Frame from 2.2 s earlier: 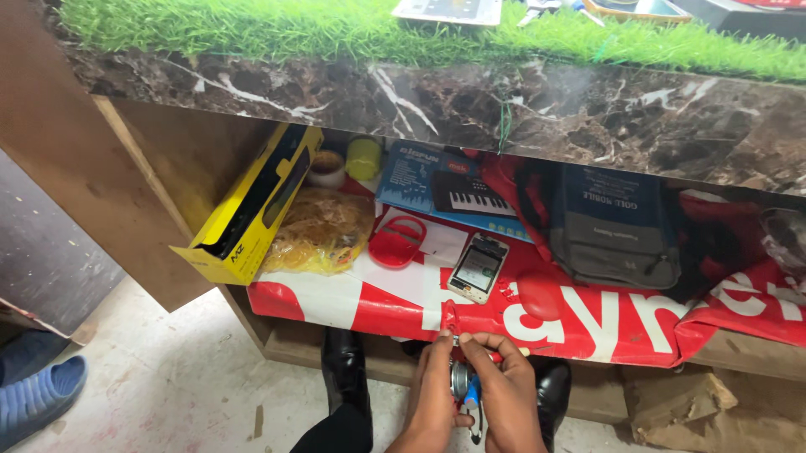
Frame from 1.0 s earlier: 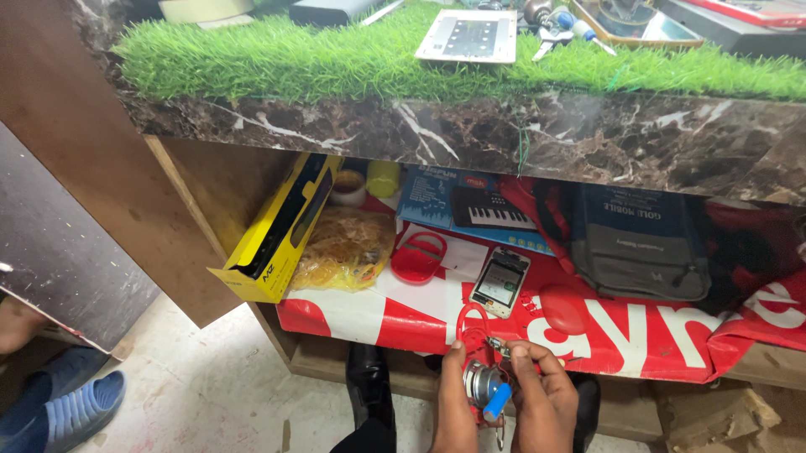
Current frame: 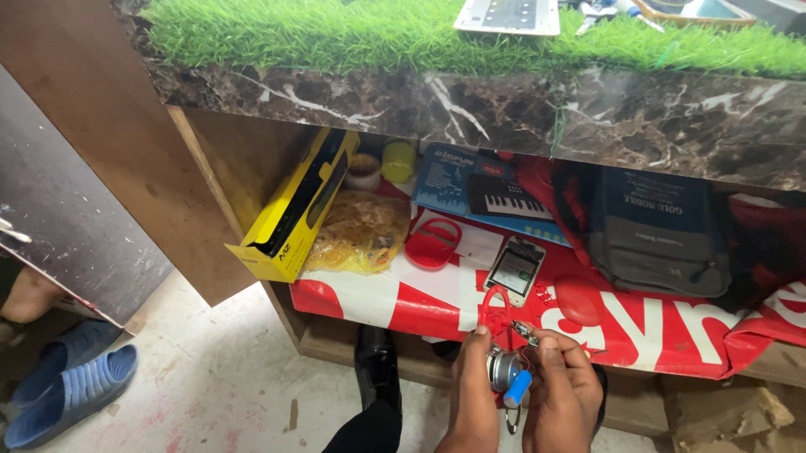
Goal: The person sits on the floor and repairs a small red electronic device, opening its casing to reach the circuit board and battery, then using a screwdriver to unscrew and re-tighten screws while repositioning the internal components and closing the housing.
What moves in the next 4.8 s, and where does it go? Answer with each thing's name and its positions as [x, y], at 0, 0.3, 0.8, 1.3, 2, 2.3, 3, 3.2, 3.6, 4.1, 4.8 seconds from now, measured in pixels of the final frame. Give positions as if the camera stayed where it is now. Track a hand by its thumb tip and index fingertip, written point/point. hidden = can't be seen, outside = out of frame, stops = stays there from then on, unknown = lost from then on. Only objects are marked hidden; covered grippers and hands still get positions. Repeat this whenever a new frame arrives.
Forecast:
small red-and-cream screwdriver: [564, 357] [570, 353] [575, 353] [578, 356] [580, 357] [580, 358] [584, 359] [585, 360] [581, 362] [570, 355] [563, 359]
left hand: [475, 330]/[497, 326] [478, 327]/[495, 323] [492, 334]/[494, 318] [501, 344]/[504, 324] [501, 341]/[504, 324] [500, 342]/[508, 324] [505, 341]/[511, 323] [503, 341]/[512, 325] [505, 344]/[512, 329] [496, 343]/[504, 322] [502, 337]/[510, 327]
right hand: [548, 344]/[538, 335] [538, 337]/[532, 329] [526, 340]/[532, 332] [530, 340]/[531, 334] [533, 337]/[532, 334] [531, 338]/[534, 334] [536, 338]/[536, 337] [535, 339]/[535, 340] [533, 339]/[534, 337] [526, 343]/[532, 333] [520, 347]/[528, 337]

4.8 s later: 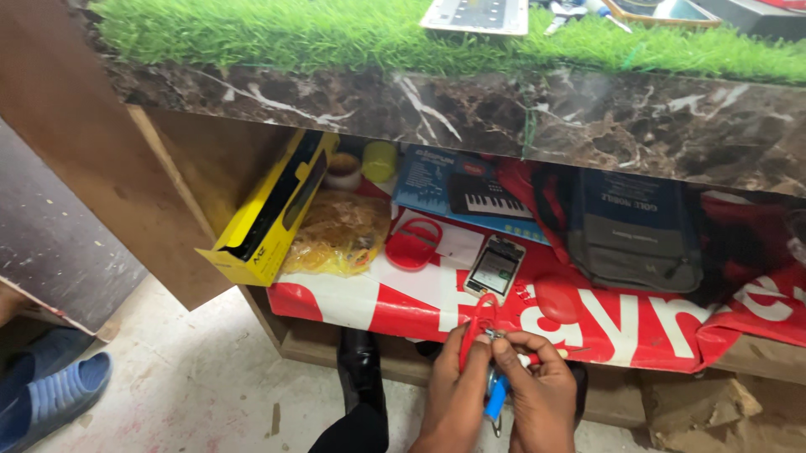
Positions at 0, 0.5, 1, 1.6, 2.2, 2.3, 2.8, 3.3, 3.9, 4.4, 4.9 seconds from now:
left hand: [481, 337]/[489, 326] [467, 332]/[483, 335] [469, 332]/[482, 330] [470, 334]/[483, 332] [488, 340]/[491, 335] [486, 339]/[491, 334] [487, 341]/[488, 340] stops
right hand: [499, 346]/[507, 335] [494, 349]/[497, 337] [497, 347]/[500, 338] [497, 346]/[499, 339] [497, 348]/[499, 341] [496, 349]/[498, 342] stops

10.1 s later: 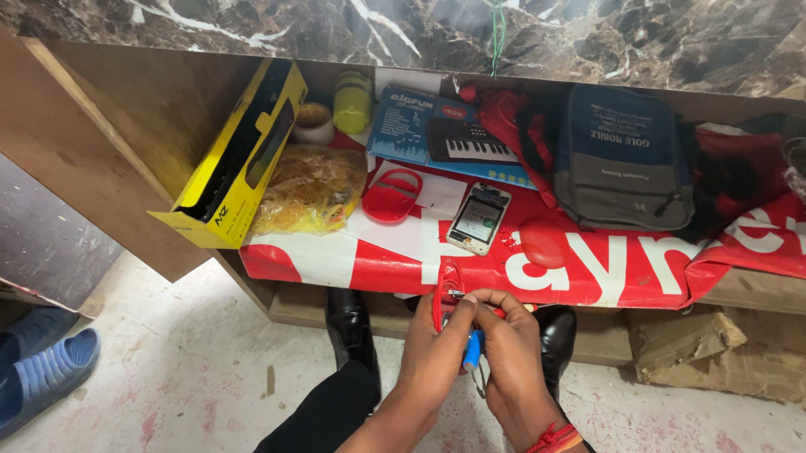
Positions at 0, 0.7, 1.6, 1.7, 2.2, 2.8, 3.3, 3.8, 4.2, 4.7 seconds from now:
small red-and-cream screwdriver: [511, 311] [511, 310] [508, 311] [508, 311] [510, 308] [517, 303] [518, 302] [522, 302] stops
left hand: [469, 297]/[470, 296] [469, 297]/[469, 295] [466, 298]/[467, 301] [467, 300]/[466, 301] [452, 289]/[466, 298] [427, 282]/[455, 297] [427, 278]/[453, 288] [432, 278]/[441, 280] [436, 281]/[459, 280] [432, 277]/[446, 277]
right hand: [475, 301]/[470, 297] [474, 301]/[470, 297] [468, 301]/[466, 297] [468, 299]/[464, 295] [470, 300]/[466, 295] [476, 294]/[477, 285] stops

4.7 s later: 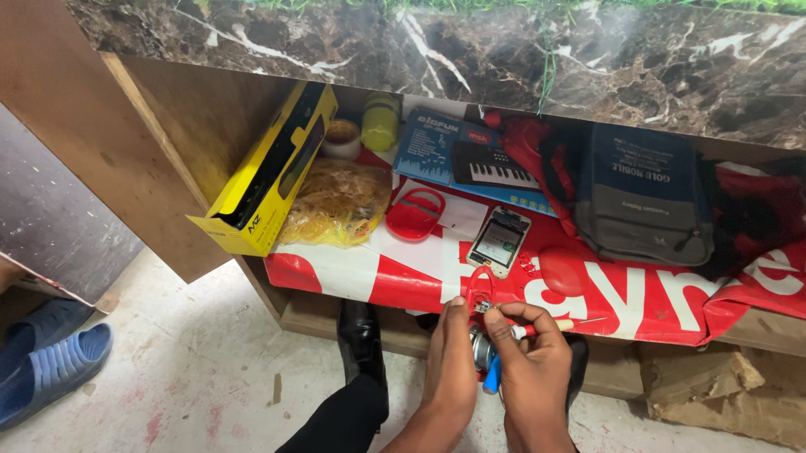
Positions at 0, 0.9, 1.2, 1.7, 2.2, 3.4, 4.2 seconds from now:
small red-and-cream screwdriver: [547, 327] [539, 329] [537, 328] stops
left hand: [454, 298]/[465, 298] [471, 306]/[485, 305] [472, 309]/[483, 308] [473, 311]/[482, 315] stops

